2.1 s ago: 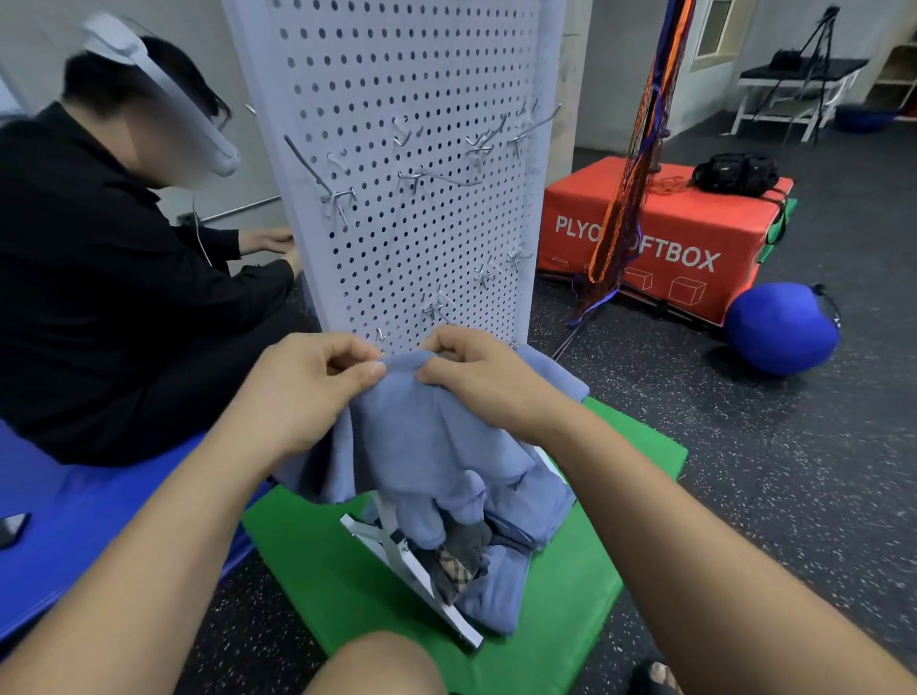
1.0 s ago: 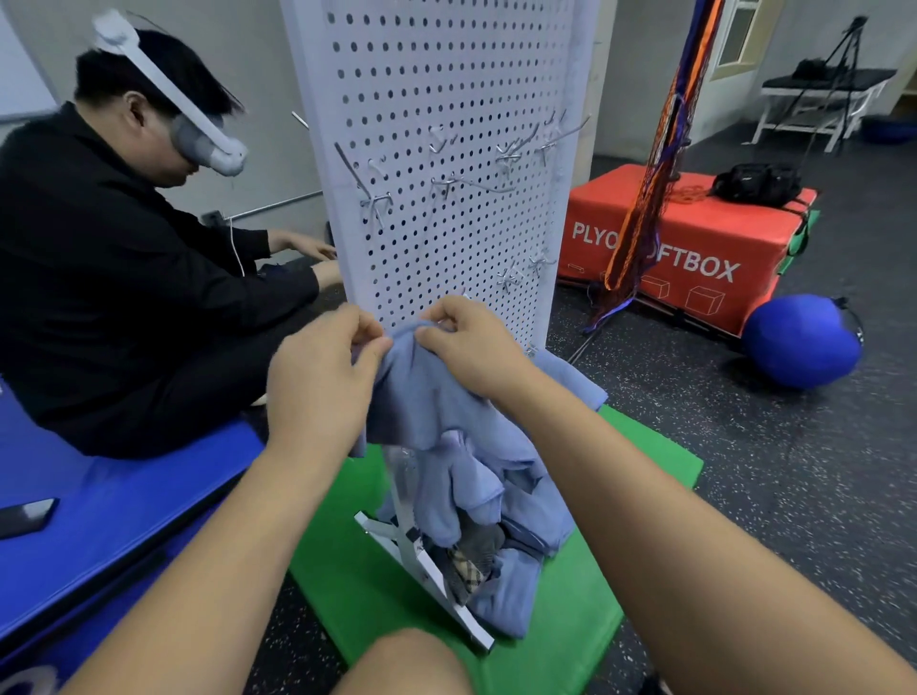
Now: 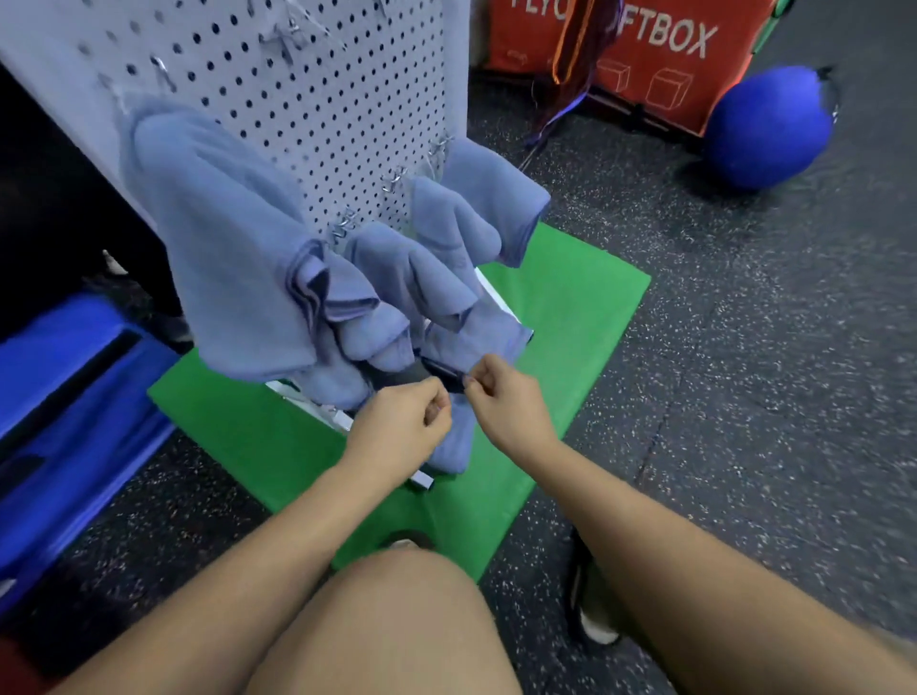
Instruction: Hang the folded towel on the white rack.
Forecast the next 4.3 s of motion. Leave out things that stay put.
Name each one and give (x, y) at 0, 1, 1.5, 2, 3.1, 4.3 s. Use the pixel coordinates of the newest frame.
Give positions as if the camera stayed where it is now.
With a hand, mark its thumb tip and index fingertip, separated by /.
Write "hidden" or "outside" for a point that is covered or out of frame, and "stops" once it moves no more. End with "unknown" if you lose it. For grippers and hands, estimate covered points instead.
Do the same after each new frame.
blue towel: (453, 437) (474, 416) (539, 417) (575, 363) (546, 172) outside
left hand: (445, 415)/(437, 413) (473, 423)/(445, 429) (546, 339)/(539, 340) (622, 254)/(579, 274) outside outside
right hand: (470, 382)/(480, 390) (478, 444)/(496, 393) (575, 367)/(571, 375) (604, 292)/(588, 265) outside unknown

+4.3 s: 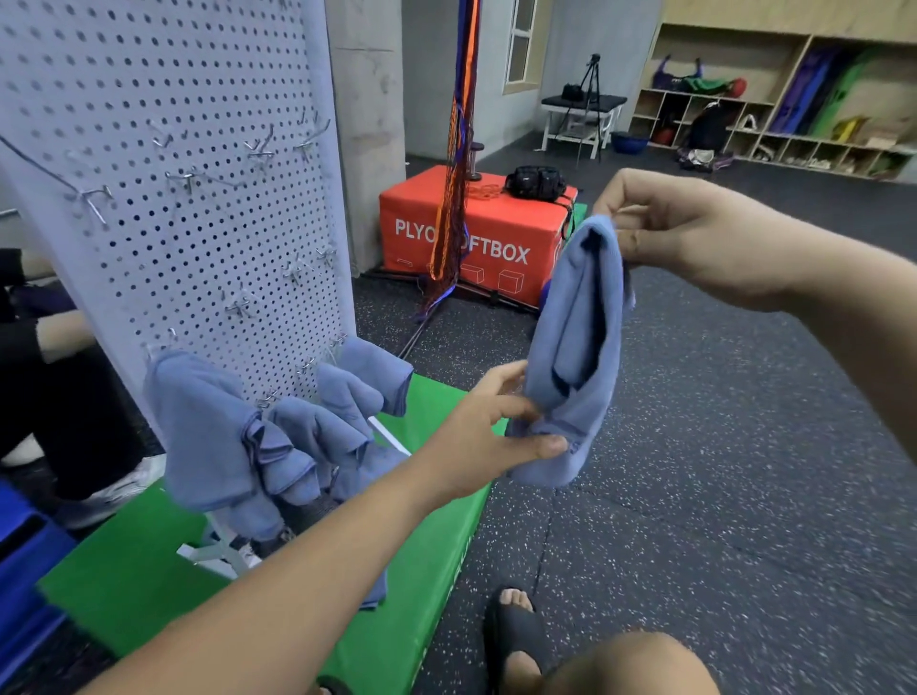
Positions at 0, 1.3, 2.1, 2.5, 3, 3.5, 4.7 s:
blue towel: (573, 351) (453, 500) (507, 537) (509, 509) (520, 491) (519, 479) (477, 464)
left hand: (559, 440)/(551, 429) (486, 453)/(484, 451) (467, 485)/(467, 474) (460, 482)/(458, 464) (454, 447)/(453, 434) (491, 432)/(492, 427) (480, 418)/(469, 431)
right hand: (595, 239)/(601, 241) (492, 452)/(481, 431) (488, 487)/(496, 481) (513, 488)/(525, 466) (536, 427)/(539, 431) (549, 412)/(558, 413) (547, 437)/(564, 379)

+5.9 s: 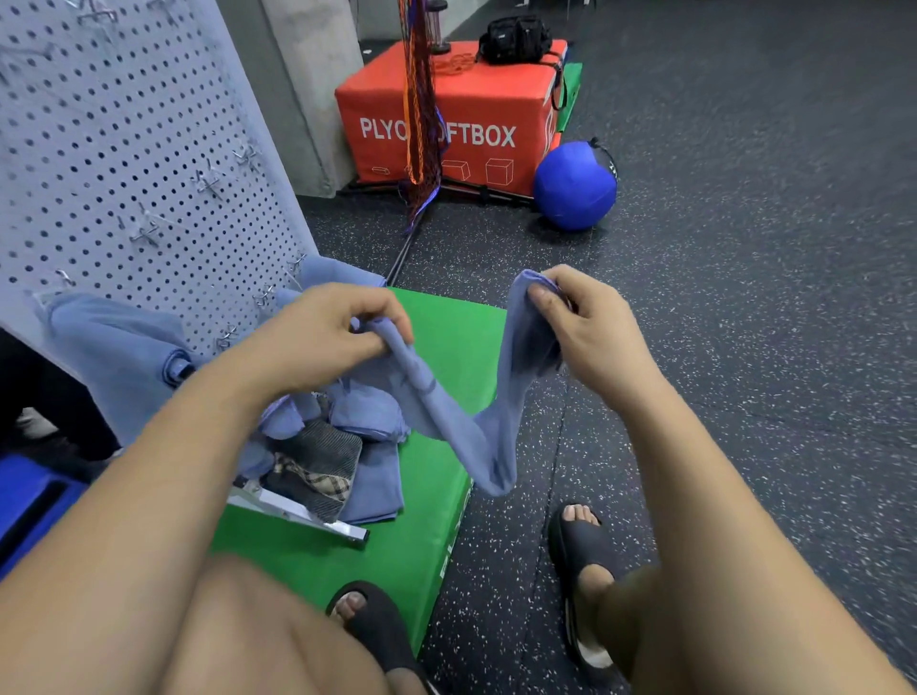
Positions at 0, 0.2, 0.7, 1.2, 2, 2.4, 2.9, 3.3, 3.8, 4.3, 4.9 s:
blue towel: (480, 430) (457, 419) (461, 411) (465, 392) (463, 416) (496, 332) (433, 394) (366, 360) (224, 297) (245, 327) (212, 292)
left hand: (379, 339)/(404, 346) (359, 323)/(380, 321) (432, 339)/(457, 324) (443, 338)/(458, 327) (428, 359)/(427, 306) (408, 386)/(409, 376) (386, 349)/(414, 328) (301, 299)/(321, 271) (105, 205)/(112, 216) (127, 254)/(136, 251) (227, 302)/(230, 293)
right hand: (538, 291)/(540, 310) (532, 305)/(517, 307) (464, 335)/(461, 334) (483, 338)/(488, 321) (451, 342)/(460, 335) (526, 221)/(533, 224) (484, 295)/(463, 261) (361, 267)/(346, 276) (155, 189)/(167, 198) (167, 221)/(182, 213) (262, 299)/(258, 283)

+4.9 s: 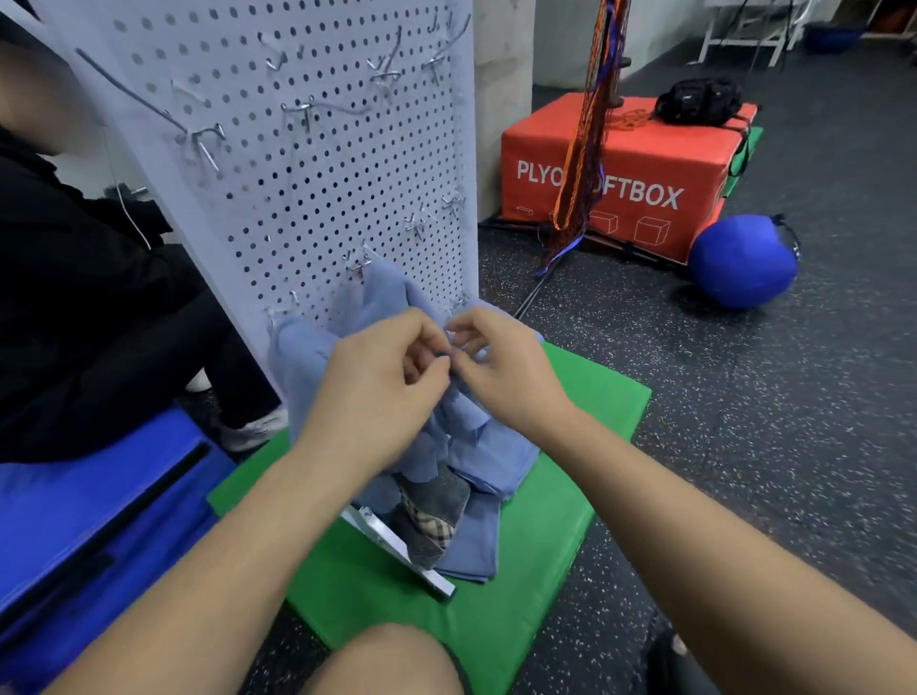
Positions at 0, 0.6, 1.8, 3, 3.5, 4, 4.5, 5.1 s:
blue towel: (476, 540) (476, 540) (508, 567) (522, 538) (584, 494) (573, 455) (467, 255) (431, 287)
left hand: (437, 363)/(445, 356) (478, 561)/(482, 551) (492, 598)/(502, 587) (507, 538)/(497, 521) (550, 491)/(538, 477) (565, 400)/(558, 368) (459, 181)/(459, 187) (411, 234)/(406, 231)
right hand: (451, 354)/(451, 337) (523, 528)/(528, 534) (542, 544)/(538, 550) (546, 504)/(535, 510) (579, 459)/(577, 432) (594, 379)/(571, 316) (495, 180)/(509, 196) (447, 211)/(453, 199)

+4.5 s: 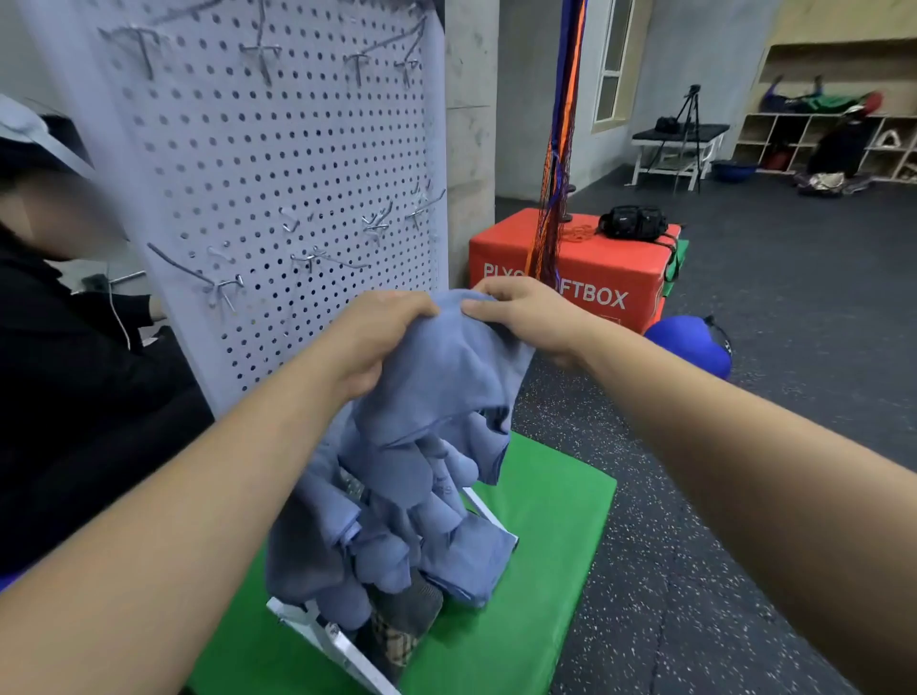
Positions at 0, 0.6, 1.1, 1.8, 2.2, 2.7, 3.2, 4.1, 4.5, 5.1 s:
blue towel: (394, 470) (394, 470) (394, 470) (394, 470) (394, 470) (394, 470) (394, 470) (406, 473) (386, 435) (378, 438)
blue towel: (441, 373) (409, 394) (431, 364) (409, 366) stops
left hand: (436, 316)/(436, 324) (391, 348)/(387, 346) (420, 382)/(413, 385) (490, 468)/(491, 467) (470, 599)/(477, 596) (458, 614)/(458, 603) (440, 585)/(435, 594) (389, 432)/(387, 414) (367, 373)/(360, 379) (360, 376)/(353, 378)
right hand: (465, 312)/(477, 324) (423, 328)/(429, 317) (422, 363)/(430, 342) (493, 481)/(495, 467) (487, 558)/(487, 556) (475, 536)/(475, 538) (439, 526)/(394, 483) (404, 427)/(403, 416) (399, 371)/(401, 365) (378, 375)/(372, 375)

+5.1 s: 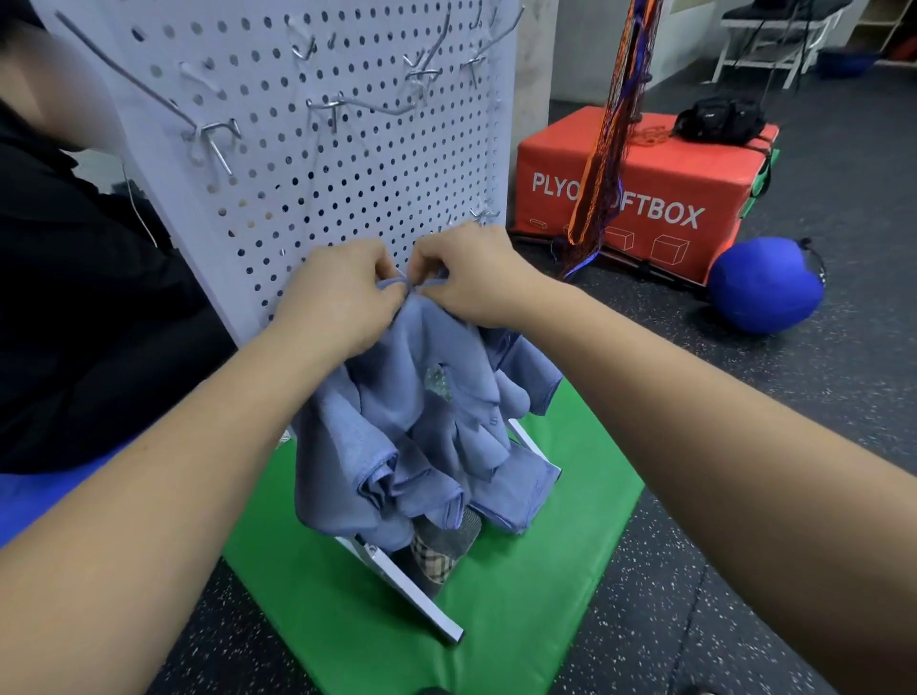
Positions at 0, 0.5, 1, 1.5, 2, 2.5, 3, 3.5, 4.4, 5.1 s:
blue towel: (423, 358) (449, 385) (424, 350) stops
blue towel: (516, 487) (516, 487) (516, 487) (516, 487) (573, 476) (761, 534) outside outside (789, 369) (521, 215)
left hand: (400, 282)/(392, 284) (414, 319)/(416, 316) (541, 464)/(548, 469) (534, 527)/(518, 497) (515, 498)/(519, 487) (634, 461)/(633, 449) (660, 465)/(678, 442) (677, 532)/(690, 447) (644, 295)/(631, 298) (458, 182)/(473, 172)
right hand: (422, 282)/(415, 281) (423, 308)/(428, 296) (529, 418)/(537, 421) (556, 507)/(552, 503) (576, 506)/(564, 493) (679, 443)/(684, 449) (749, 435)/(732, 437) (729, 484)/(739, 459) (694, 300)/(667, 300) (506, 182)/(504, 185)

